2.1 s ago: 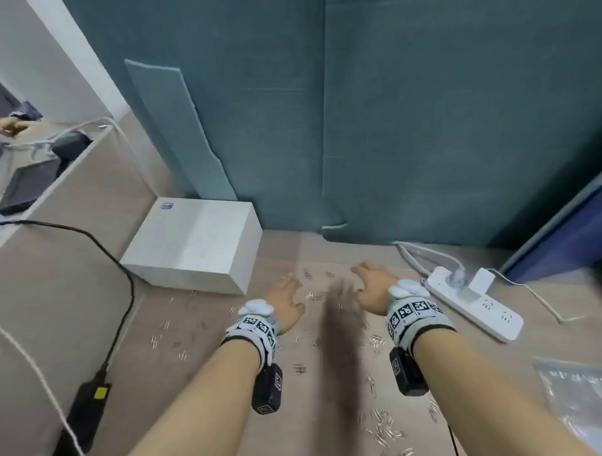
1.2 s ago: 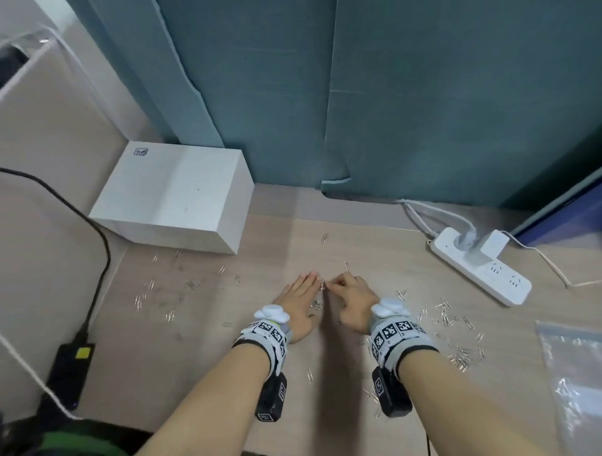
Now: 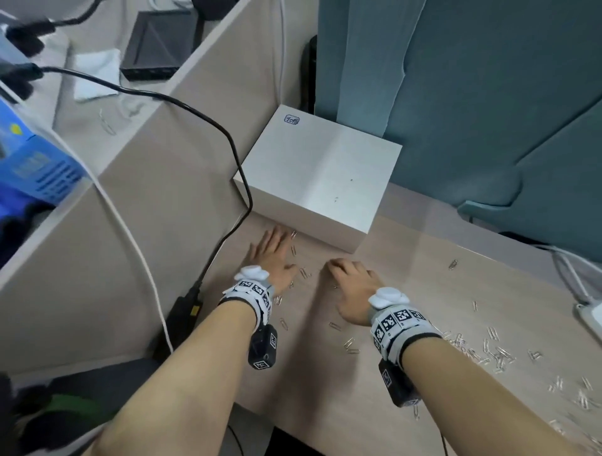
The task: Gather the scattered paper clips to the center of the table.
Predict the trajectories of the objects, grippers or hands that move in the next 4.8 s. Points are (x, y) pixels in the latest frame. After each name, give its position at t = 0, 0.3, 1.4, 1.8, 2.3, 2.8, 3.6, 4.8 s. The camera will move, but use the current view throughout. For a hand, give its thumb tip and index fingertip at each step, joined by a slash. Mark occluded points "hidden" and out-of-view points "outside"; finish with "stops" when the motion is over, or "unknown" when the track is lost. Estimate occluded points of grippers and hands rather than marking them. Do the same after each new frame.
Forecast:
silver paper clips: (325, 306) (308, 282) (327, 296) (322, 292) (371, 320) (388, 333) (479, 366) (493, 423)
left hand: (294, 264)/(287, 229) (292, 257)/(284, 226) (318, 303)/(317, 267) (308, 302)/(297, 268) (343, 294)/(331, 262) (300, 307)/(287, 278) (476, 376)/(476, 337) (550, 408)/(544, 381)
right hand: (341, 300)/(330, 269) (336, 297)/(326, 276) (344, 309)/(330, 280) (364, 320)/(346, 290) (411, 336)/(403, 306) (427, 348)/(414, 325) (528, 394)/(518, 365) (597, 415)/(585, 402)

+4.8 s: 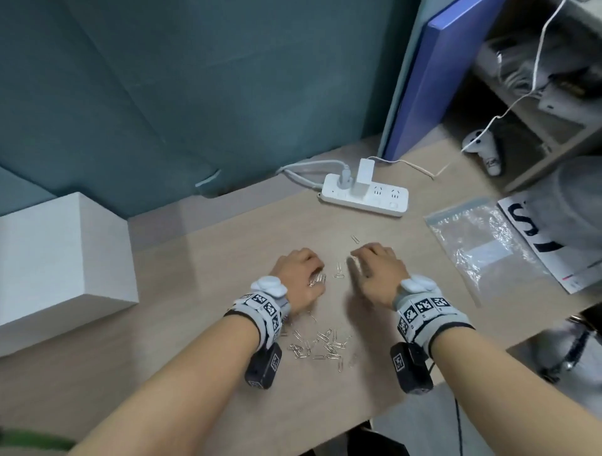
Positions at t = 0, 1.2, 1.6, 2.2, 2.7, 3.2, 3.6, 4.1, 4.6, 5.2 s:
silver paper clips: (320, 324) (341, 336) (324, 336) (320, 341) (314, 339) (305, 338) (287, 330) (285, 338) (286, 343) (299, 339)
left hand: (323, 285)/(323, 266) (337, 304)/(361, 298) (326, 295)/(349, 271) (310, 309)/(328, 288) (295, 314)/(316, 290) (297, 319)/(308, 310) (263, 312)/(283, 299) (270, 378)/(274, 382) (314, 383)/(321, 377) (273, 333)/(276, 317)
right hand: (352, 260)/(352, 255) (368, 338)/(357, 320) (380, 335)/(381, 306) (361, 337)/(363, 307) (365, 335)/(368, 313) (316, 361)/(310, 340) (316, 337)/(308, 310) (327, 387)/(325, 394) (333, 358)/(328, 357) (329, 334)/(315, 332)

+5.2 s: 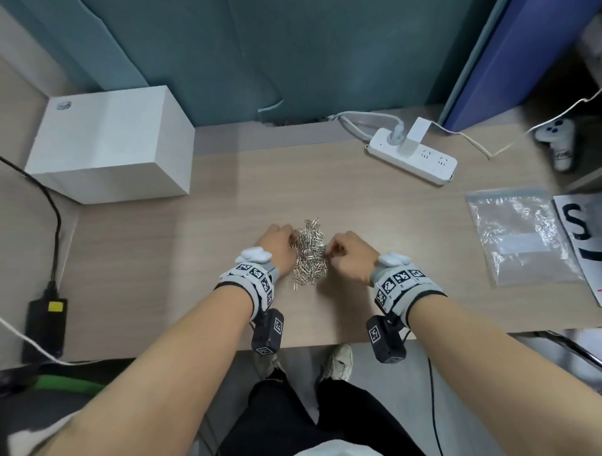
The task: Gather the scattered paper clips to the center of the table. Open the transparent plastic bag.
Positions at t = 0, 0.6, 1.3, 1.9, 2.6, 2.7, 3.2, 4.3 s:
silver paper clips: (309, 254) (304, 253) (331, 254) stops
transparent zip plastic bag: (522, 237) (522, 237) (522, 237) (510, 233) (509, 240) (510, 239) (506, 244) (492, 244)
left hand: (289, 247)/(295, 237) (282, 250)/(286, 230) (338, 221)/(347, 213) (462, 229)/(465, 221) (463, 243)/(475, 236) (470, 245)/(471, 236) (460, 241)/(472, 236) (462, 239)/(462, 220)
right hand: (337, 261)/(326, 256) (332, 240)/(332, 235) (443, 226)/(453, 216) (484, 239)/(476, 210) (468, 240)/(480, 239) (469, 240)/(480, 240) (465, 231)/(480, 236) (478, 236)/(490, 229)

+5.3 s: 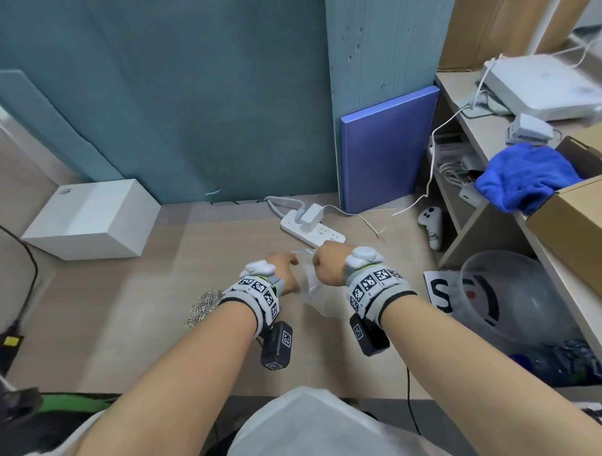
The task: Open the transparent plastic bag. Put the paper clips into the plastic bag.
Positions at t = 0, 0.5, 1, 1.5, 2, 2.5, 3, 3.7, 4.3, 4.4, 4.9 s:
silver paper clips: (204, 307) (204, 307) (204, 307) (209, 309) (209, 311) (184, 301) (218, 303) (186, 299) (182, 295) (232, 302) (194, 303)
transparent zip plastic bag: (322, 284) (296, 274) (290, 279) (280, 295) (271, 292) (281, 296) (282, 298) (286, 297) (291, 287) (288, 287) (297, 294)
left hand: (298, 287)/(297, 263) (286, 290)/(279, 259) (238, 294)/(239, 272) (215, 326)/(214, 298) (199, 306)/(205, 306) (253, 301)/(255, 293) (228, 312)/(226, 300) (259, 288)/(265, 287) (259, 287)/(269, 292) (257, 282)/(266, 287) (253, 315)/(255, 305)
right hand: (325, 268)/(322, 273) (317, 268)/(303, 258) (296, 271)/(296, 262) (269, 290)/(268, 289) (260, 293)/(257, 285) (263, 294)/(263, 287) (267, 295)/(265, 289) (270, 291)/(268, 284) (283, 282)/(279, 273) (285, 278)/(281, 270) (292, 287)/(288, 281)

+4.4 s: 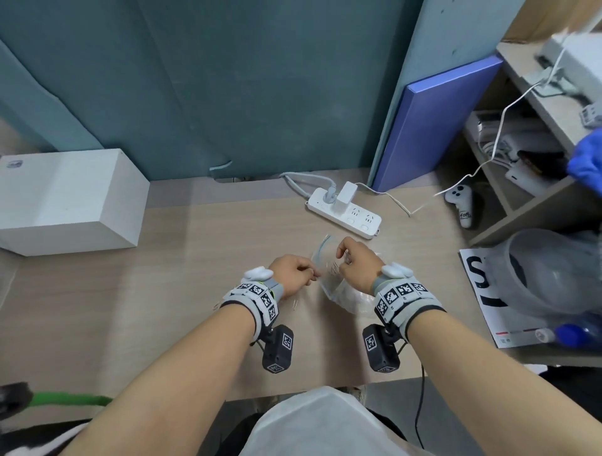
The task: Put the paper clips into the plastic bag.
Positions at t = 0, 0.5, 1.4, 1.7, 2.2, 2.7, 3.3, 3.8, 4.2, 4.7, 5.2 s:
silver paper clips: (293, 299) (238, 300) (261, 302) (258, 304) (230, 299) (228, 306) (253, 312) (254, 312) (223, 302) (225, 308) (254, 313)
transparent zip plastic bag: (348, 277) (354, 283) (333, 285) (334, 285) (340, 286) (339, 289) (331, 288) (330, 290) (333, 291) (341, 292) (336, 289)
left hand: (309, 273)/(322, 278) (300, 307)/(299, 296) (263, 303)/(263, 292) (259, 295)/(260, 290) (301, 287)/(305, 281) (283, 292)/(281, 282) (256, 318)/(257, 298) (256, 302)/(256, 298) (303, 293)/(305, 284) (295, 300)/(296, 285) (266, 311)/(257, 293)
right hand: (343, 267)/(338, 258) (348, 276)/(341, 270) (316, 282)/(310, 279) (317, 280)/(310, 277) (321, 280)/(317, 276) (327, 286)/(321, 281) (313, 288)/(306, 282) (312, 290)/(306, 283) (317, 288)/(311, 280) (332, 286)/(326, 279) (318, 284)/(314, 278)

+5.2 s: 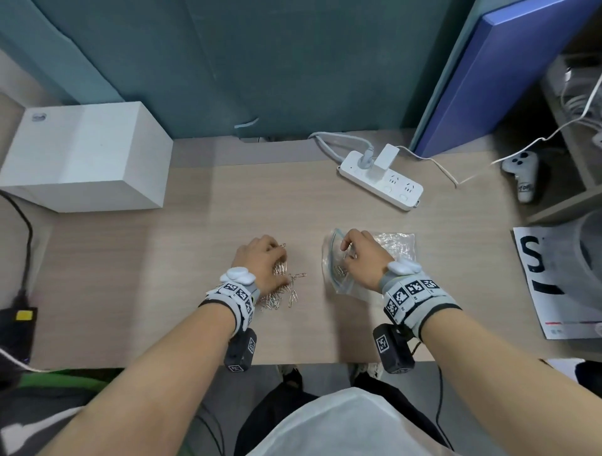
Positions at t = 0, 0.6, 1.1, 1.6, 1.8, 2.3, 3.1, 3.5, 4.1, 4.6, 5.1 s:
silver paper clips: (281, 285) (287, 279) (293, 282) (291, 277) (289, 283) (290, 288) (254, 284) (283, 292) (283, 289) (313, 269) (291, 292)
transparent zip plastic bag: (369, 264) (361, 265) (361, 264) (362, 265) (361, 265) (359, 267) (358, 270) (357, 271) stops
left hand: (292, 281)/(283, 262) (277, 277)/(279, 270) (306, 261)/(306, 258) (300, 282)/(296, 250) (294, 304)/(297, 269) (286, 283)/(289, 279) (307, 292)/(310, 274) (284, 295)/(281, 281) (270, 289)/(273, 281) (310, 273)/(312, 266) (287, 295)/(292, 284)
right hand: (349, 257)/(344, 251) (338, 262)/(336, 256) (341, 261)/(335, 254) (344, 262)/(339, 254) (342, 263)/(336, 256) (341, 268)/(335, 260) (341, 270)/(335, 262) (335, 271)/(331, 265) (335, 273)/(327, 266) (334, 271)/(329, 264) (339, 272)/(331, 263)

